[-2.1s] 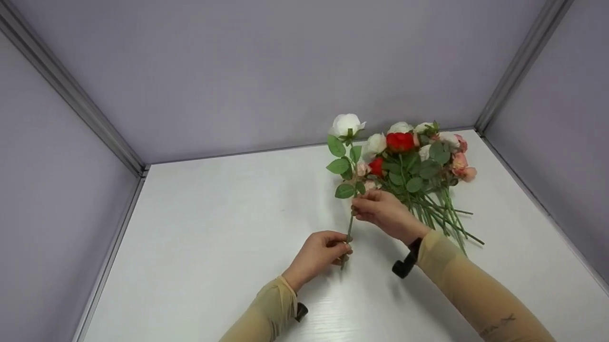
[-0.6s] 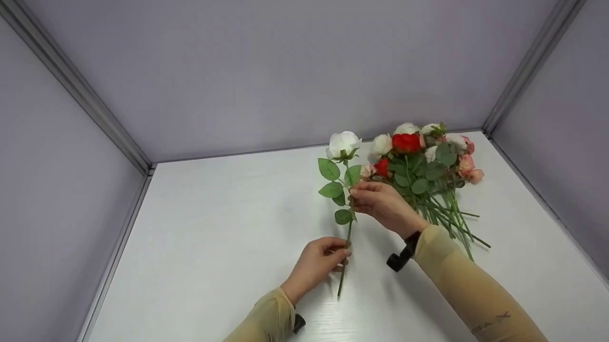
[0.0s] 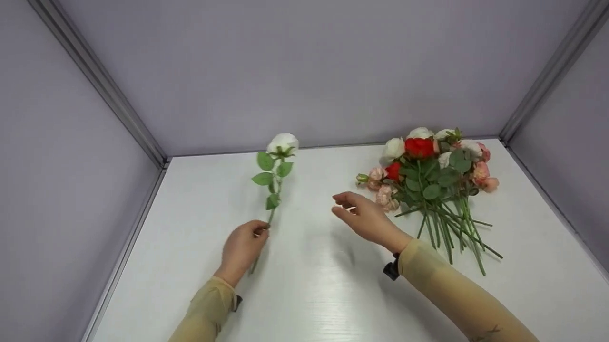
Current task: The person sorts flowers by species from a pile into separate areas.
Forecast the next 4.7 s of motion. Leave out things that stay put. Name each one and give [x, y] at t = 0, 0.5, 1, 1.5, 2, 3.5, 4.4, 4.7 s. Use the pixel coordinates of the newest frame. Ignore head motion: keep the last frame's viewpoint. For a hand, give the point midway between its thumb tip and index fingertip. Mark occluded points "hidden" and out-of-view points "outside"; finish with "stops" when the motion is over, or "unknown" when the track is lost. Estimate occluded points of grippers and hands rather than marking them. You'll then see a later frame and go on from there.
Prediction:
white rose: [276, 191] [195, 200] [200, 197] stops
red rose: [422, 185] [422, 185] [422, 185] [422, 185] [422, 185] [427, 185] [379, 188] [376, 192]
left hand: [271, 227] [194, 226] [196, 224] [237, 203] [339, 242] [394, 266] [371, 243] [368, 247]
right hand: [332, 203] [298, 238] unknown

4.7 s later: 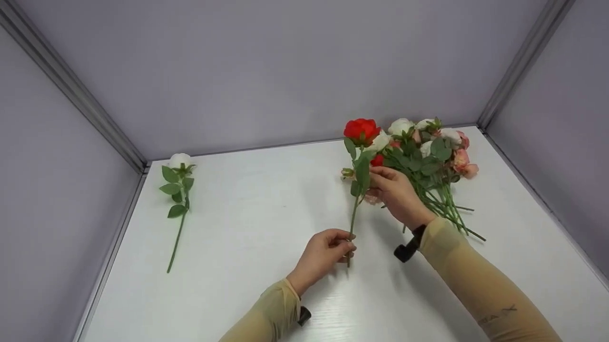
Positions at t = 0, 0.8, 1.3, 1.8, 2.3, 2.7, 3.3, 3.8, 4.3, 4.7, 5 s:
red rose: [360, 185] [355, 187] [294, 180] [200, 191] [184, 200] stops
left hand: [355, 240] [347, 234] [286, 225] [196, 228] [186, 232] [184, 233] [237, 210] [331, 236] [382, 266] [384, 269] [382, 260]
right hand: [364, 172] [361, 172] [332, 184] [278, 216] unknown

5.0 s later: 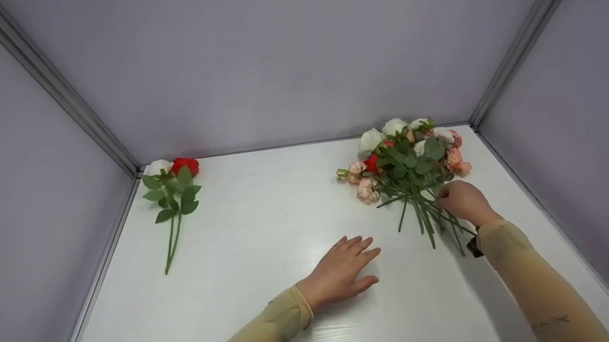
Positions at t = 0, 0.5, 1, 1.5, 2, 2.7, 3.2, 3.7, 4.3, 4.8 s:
cream-white rose: [401, 171] [378, 162] [316, 180] [307, 177] [303, 180] [186, 198] [184, 201] [188, 203] stops
left hand: [379, 260] [347, 211] [326, 196] [315, 192] [311, 197] [183, 214] [181, 218] [185, 219] [233, 193] [347, 240]
right hand: [442, 202] [394, 204] [336, 232] [327, 244] [320, 246] [292, 237] [284, 240] [294, 242] [359, 209] [434, 211]

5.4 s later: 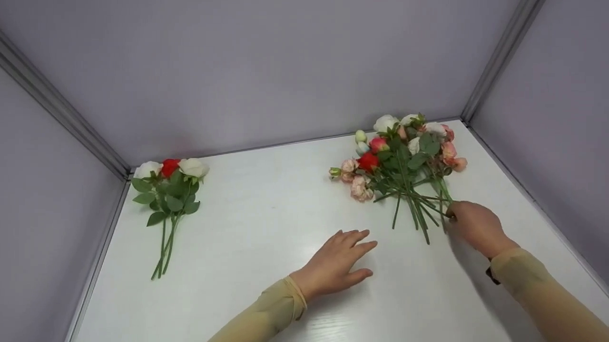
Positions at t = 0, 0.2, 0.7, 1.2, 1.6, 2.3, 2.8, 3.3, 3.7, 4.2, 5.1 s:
red rose: [402, 187] [403, 187] [383, 178] [309, 182] [306, 183] [311, 186] [304, 188] [200, 195] [150, 209] [157, 212] [157, 210]
left hand: [374, 255] [371, 250] [347, 212] [318, 188] [313, 189] [319, 200] [308, 200] [206, 203] [155, 219] [159, 224] [166, 205]
right hand: [447, 218] [444, 217] [401, 219] [336, 234] [325, 243] [327, 251] [318, 249] [287, 240] [266, 245] [269, 247] [287, 240]

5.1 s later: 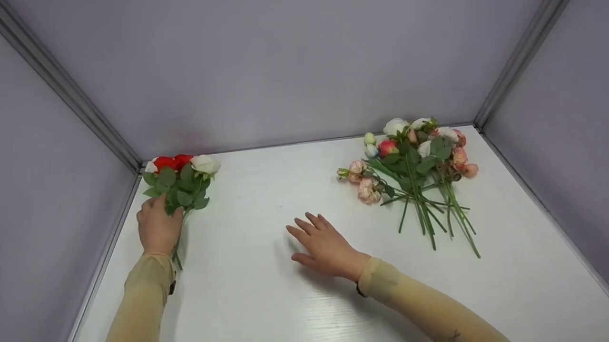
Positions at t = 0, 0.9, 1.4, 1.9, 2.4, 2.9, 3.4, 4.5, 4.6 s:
pale pink flower spray with bud: [445, 178] [445, 178] [445, 178] [445, 179] [446, 179] [411, 180] [327, 175] [315, 177] [315, 177]
left hand: [177, 200] [366, 264] unknown
right hand: [292, 239] [450, 200] [458, 213] [462, 216] [461, 211] [413, 211] [339, 220] [329, 249] [328, 249]

